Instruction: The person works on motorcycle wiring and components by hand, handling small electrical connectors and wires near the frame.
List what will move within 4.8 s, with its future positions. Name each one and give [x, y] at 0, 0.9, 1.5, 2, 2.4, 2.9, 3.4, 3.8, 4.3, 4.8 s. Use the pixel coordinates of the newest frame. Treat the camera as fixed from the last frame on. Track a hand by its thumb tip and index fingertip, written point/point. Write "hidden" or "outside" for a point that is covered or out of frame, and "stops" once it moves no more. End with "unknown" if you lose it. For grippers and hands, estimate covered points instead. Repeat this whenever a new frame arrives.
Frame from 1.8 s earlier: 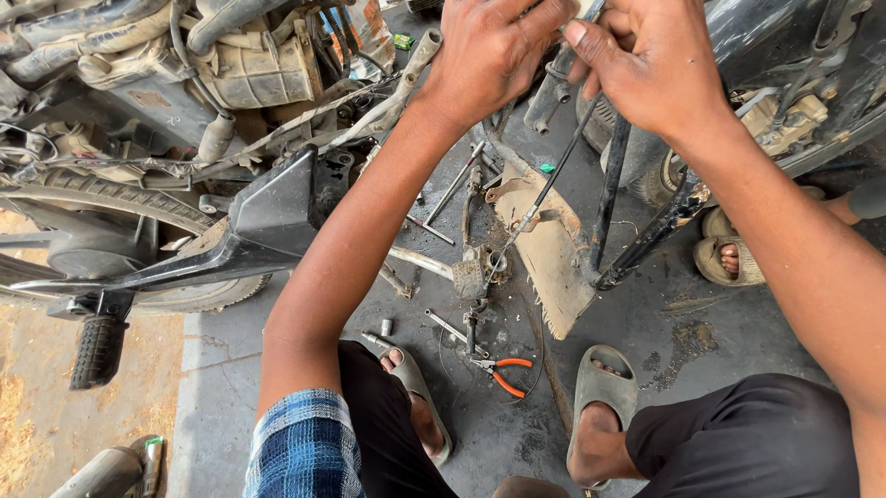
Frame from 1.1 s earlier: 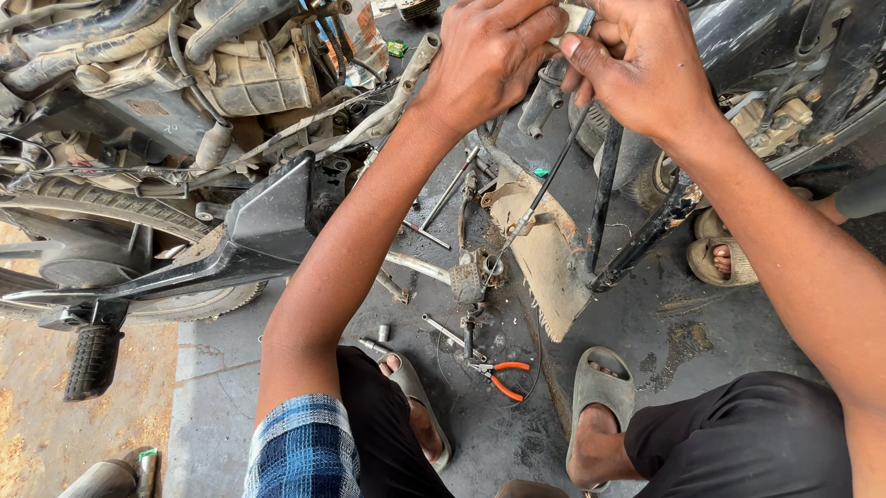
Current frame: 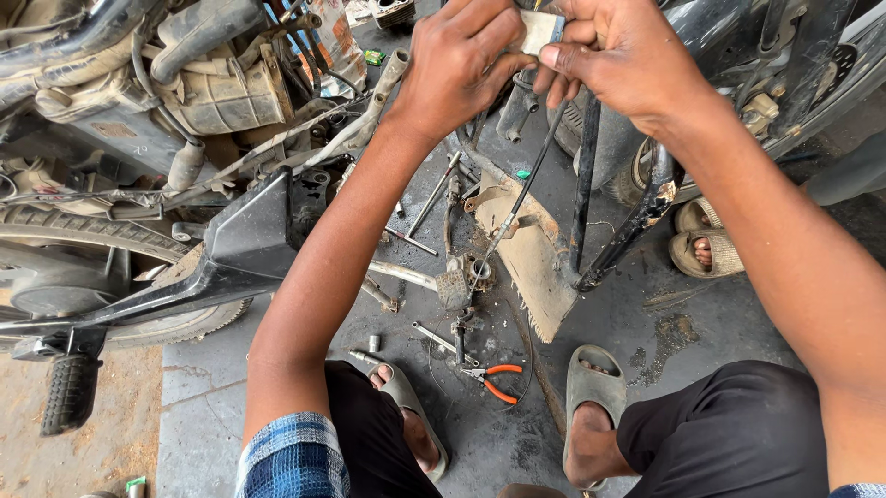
small white and blue connector: [540, 32] [545, 29] [548, 38] [547, 48] [548, 67] [519, 77] [521, 73] [524, 74] [525, 60] [523, 63]
left hand: [530, 58]/[512, 36] [535, 55]/[521, 37] [528, 57]/[530, 34] [522, 73]/[542, 34] [522, 91]/[527, 73] [502, 95]/[488, 87] [512, 78]/[502, 64] [505, 83]/[505, 62] [522, 80]/[515, 63] [527, 77]/[512, 68]
right hand: [544, 51]/[529, 29] [552, 47]/[536, 30] [549, 53]/[537, 49] [547, 64]/[535, 55] [539, 86]/[532, 79] [517, 103]/[512, 98] [532, 83]/[518, 94] [535, 86]/[541, 68] [545, 76]/[560, 59] [549, 78]/[565, 73]

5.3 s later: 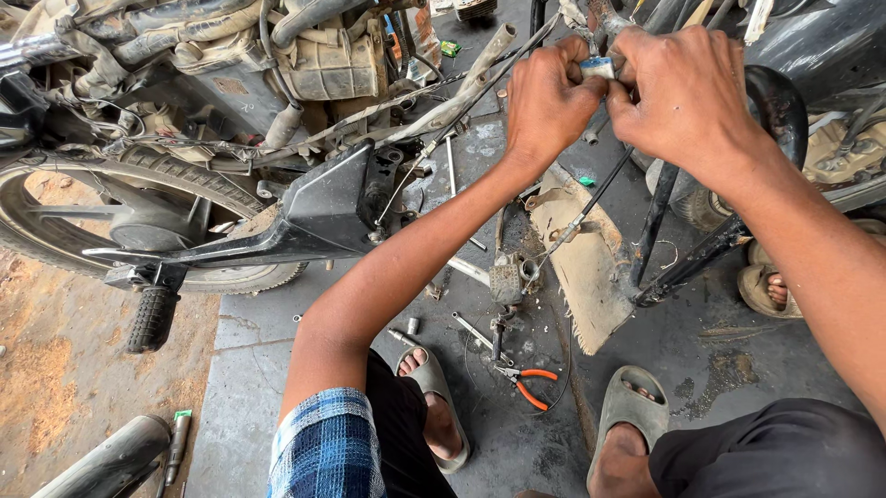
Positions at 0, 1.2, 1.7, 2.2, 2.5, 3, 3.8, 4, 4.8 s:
small white and blue connector: [597, 68] [620, 47] [620, 46] [615, 41] [614, 38] [612, 38] [616, 44] stops
left hand: [596, 81]/[588, 74] [606, 72]/[612, 57] [606, 71]/[613, 52] [607, 68]/[609, 70] [609, 63]/[616, 40] [611, 61]/[616, 47] [603, 62]/[606, 37] [603, 64]/[603, 36] [611, 75]/[614, 70]
right hand: [615, 89]/[632, 79] [641, 51]/[636, 36] [638, 47]/[653, 52] [640, 63]/[651, 53] [636, 58]/[650, 36] [638, 52]/[646, 38] [639, 37]/[648, 46] [638, 40]/[638, 37] [642, 45]/[654, 51]

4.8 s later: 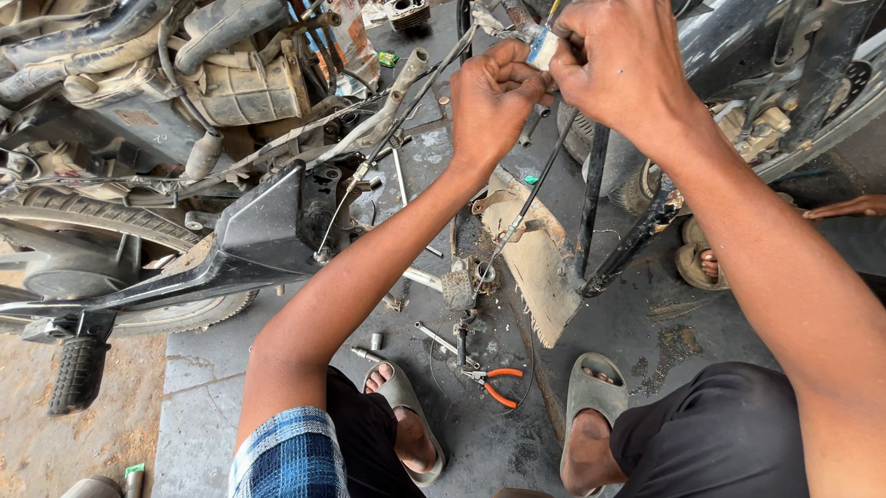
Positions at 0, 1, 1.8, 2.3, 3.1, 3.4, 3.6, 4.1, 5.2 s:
left hand: [542, 79]/[544, 74] [545, 74]/[546, 76] [541, 68]/[544, 59] [543, 69]/[543, 64] [547, 64]/[545, 61] [537, 63]/[542, 59] stops
right hand: [567, 49]/[578, 55] [600, 40]/[578, 34] [564, 51]/[580, 56] [571, 43]/[566, 32] [565, 38]/[565, 32] [570, 28]/[579, 31] [582, 16]/[586, 45] outside/[580, 27] [562, 54]/[563, 46]

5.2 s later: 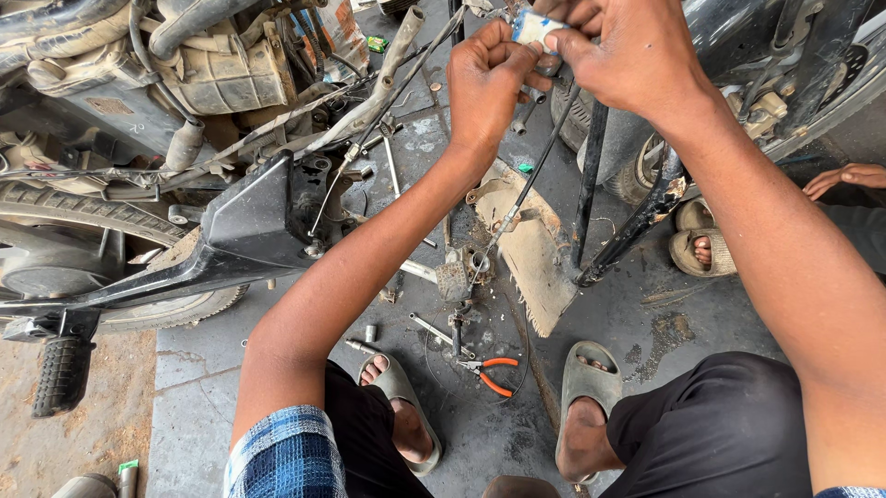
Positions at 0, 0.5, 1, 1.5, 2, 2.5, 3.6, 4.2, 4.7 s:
small white and blue connector: [536, 30] [525, 43] [535, 31] [539, 13] outside outside outside outside outside
left hand: [533, 46]/[535, 54] [527, 49]/[531, 57] [514, 54]/[529, 57] [511, 36]/outside [531, 30]/outside [543, 37]/outside [546, 5]/outside [531, 33]/outside [524, 37]/outside
right hand: [558, 38]/[558, 29] [549, 56]/[534, 29] [554, 35]/[550, 24] [570, 15]/[574, 17] [549, 6]/outside [554, 19]/[552, 7] outside outside/[568, 2] outside

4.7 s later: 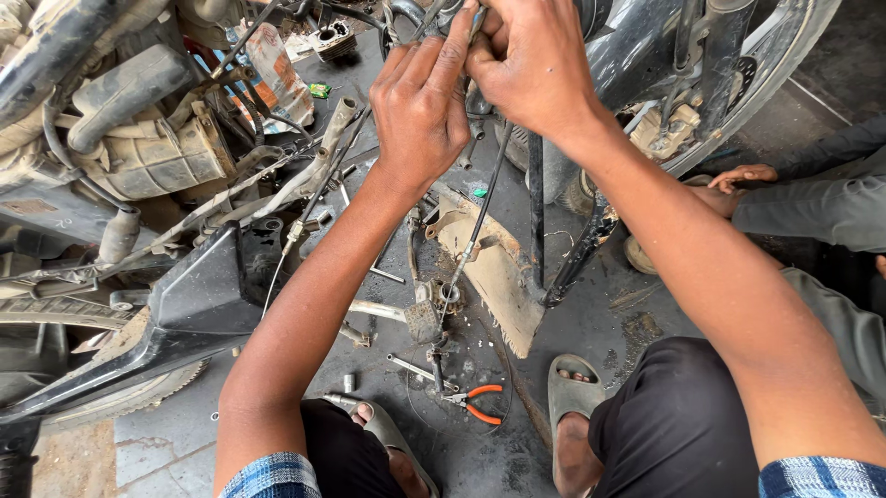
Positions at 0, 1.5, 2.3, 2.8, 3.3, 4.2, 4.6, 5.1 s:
small white and blue connector: [478, 19] [454, 32] [451, 26] [453, 34] [456, 40] [481, 33] [477, 33] [444, 33]
left hand: [450, 82]/[465, 0] [442, 49]/outside [434, 48]/outside [438, 52]/outside [438, 53]/[444, 5] [455, 65]/[467, 10] [455, 47]/[463, 11] [437, 32]/[440, 29]

